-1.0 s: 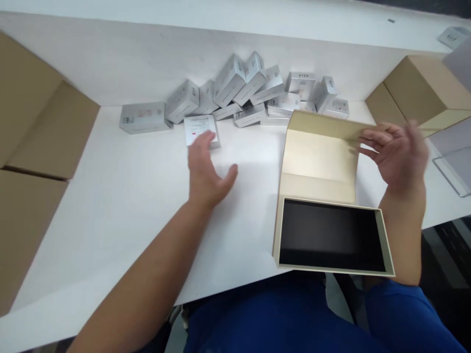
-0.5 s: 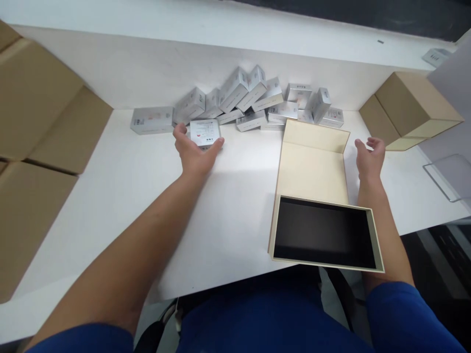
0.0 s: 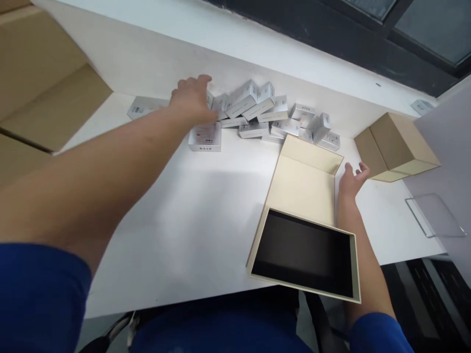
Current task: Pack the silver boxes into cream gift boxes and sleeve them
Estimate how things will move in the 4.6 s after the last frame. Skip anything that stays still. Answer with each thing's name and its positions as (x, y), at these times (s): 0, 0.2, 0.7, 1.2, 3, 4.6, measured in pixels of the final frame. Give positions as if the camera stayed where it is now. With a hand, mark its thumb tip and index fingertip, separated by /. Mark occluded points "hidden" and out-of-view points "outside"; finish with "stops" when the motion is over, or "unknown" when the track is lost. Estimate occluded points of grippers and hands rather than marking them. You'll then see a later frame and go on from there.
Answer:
small silver box: (201, 103) (202, 101) (194, 103) (176, 94) hidden (229, 162)
left hand: (219, 120)/(207, 78) (203, 121)/(207, 95) (193, 119)/(182, 93) (185, 93)/(184, 83) unknown
right hand: (348, 165)/(359, 164) (343, 167)/(355, 164) (343, 166)/(353, 165) (341, 166)/(351, 164) (334, 166)/(344, 163) unknown

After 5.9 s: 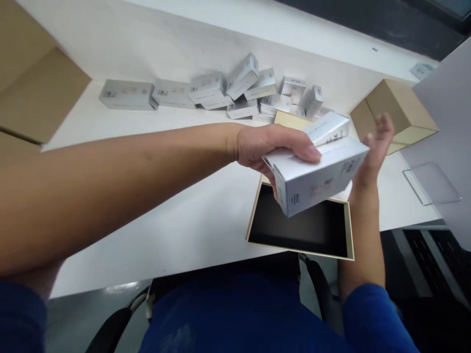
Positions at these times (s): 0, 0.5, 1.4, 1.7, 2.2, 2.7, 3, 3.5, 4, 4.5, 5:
cream gift box with hinged lid: (302, 218) (302, 218) (302, 218) (302, 218) (302, 218) (302, 218) (302, 218) (302, 218) (302, 218) (302, 218) (277, 193)
small silver box: (320, 175) (268, 215) (281, 215) (278, 217) (278, 216) (267, 217) (274, 220) (273, 228) (277, 224) (263, 225) (237, 237)
small silver box: (326, 128) hidden hidden (269, 231) (273, 233) hidden hidden hidden hidden hidden hidden
right hand: (350, 141)/(382, 103) (284, 203)/(240, 163) (285, 241)/(281, 212) (277, 246)/(276, 193) (299, 233)/(287, 206) (292, 242)/(281, 198) (351, 188)/(349, 174) (321, 150)/(330, 145) (322, 149)/(324, 150) stops

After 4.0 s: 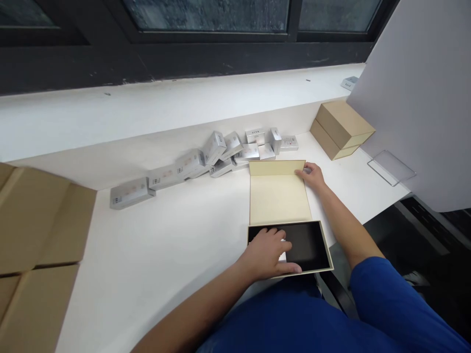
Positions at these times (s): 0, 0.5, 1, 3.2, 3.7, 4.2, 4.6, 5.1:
cream gift box with hinged lid: (284, 221) (284, 221) (266, 237) (262, 246) stops
small silver box: (278, 253) (269, 258) (251, 276) (241, 278) (241, 278) (241, 278) (241, 278) (253, 273)
pair of small silver boxes: (219, 147) (219, 147) (219, 147) (238, 171) (241, 217) (243, 278) (265, 266) (280, 261)
left hand: (302, 273)/(285, 256) (297, 257)/(284, 259) (278, 267)/(267, 273) (236, 172)/(248, 171) (245, 207)/(246, 200) (256, 255)/(259, 225) (242, 288)/(251, 222) (253, 290)/(255, 253)
right hand: (296, 171)/(299, 170) (297, 172)/(300, 169) (298, 170)/(300, 171) (289, 177)/(291, 150) (247, 252)/(239, 183) (269, 273)/(220, 248) (277, 281)/(254, 244) (286, 279)/(276, 249)

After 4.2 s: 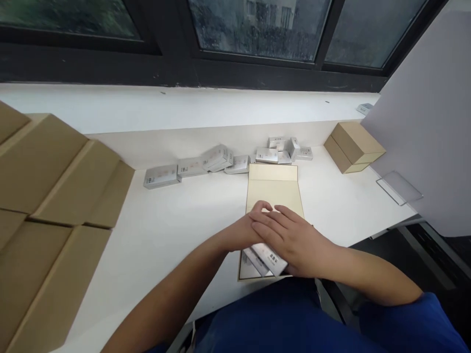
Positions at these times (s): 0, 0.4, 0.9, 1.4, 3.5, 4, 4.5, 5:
cream gift box with hinged lid: (274, 206) (274, 206) (274, 206) (274, 206) (283, 221) (276, 221) (275, 221) (266, 228)
small silver box: (250, 267) (250, 267) (265, 263) (265, 262) hidden hidden hidden hidden
pair of small silver boxes: (266, 255) (285, 249) (293, 254) (289, 251) hidden hidden hidden hidden
left hand: (278, 239)/(280, 215) (270, 258)/(274, 211) (263, 279)/(269, 245) (265, 277)/(269, 242) unknown
right hand: (285, 259)/(249, 227) (293, 266)/(277, 229) (297, 272)/(288, 245) (289, 267)/(279, 243) (321, 204)/(321, 200) (334, 266)/(315, 222) (315, 230)/(294, 192) (298, 258)/(289, 202)

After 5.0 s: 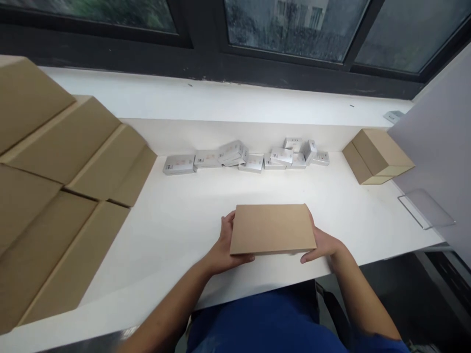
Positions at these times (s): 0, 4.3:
cream gift box with hinged lid: (382, 153) (371, 160)
left hand: (254, 257)/(238, 211) (237, 235)/(230, 209)
right hand: (302, 267)/(298, 206) (381, 172)/(411, 160)

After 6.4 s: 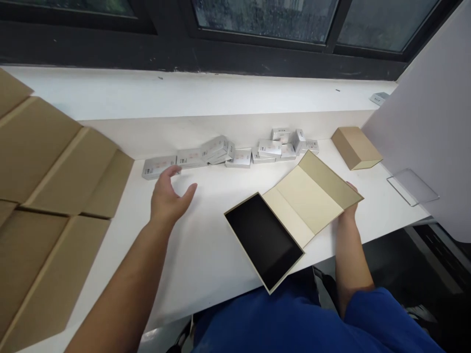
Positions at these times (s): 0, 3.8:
cream gift box with hinged lid: (288, 218) (297, 239)
bunch of small silver boxes: (218, 150) (209, 173)
left hand: (198, 182)/(181, 166) (206, 181)/(206, 160)
right hand: (350, 182)/(346, 182) (414, 275)/(260, 208)

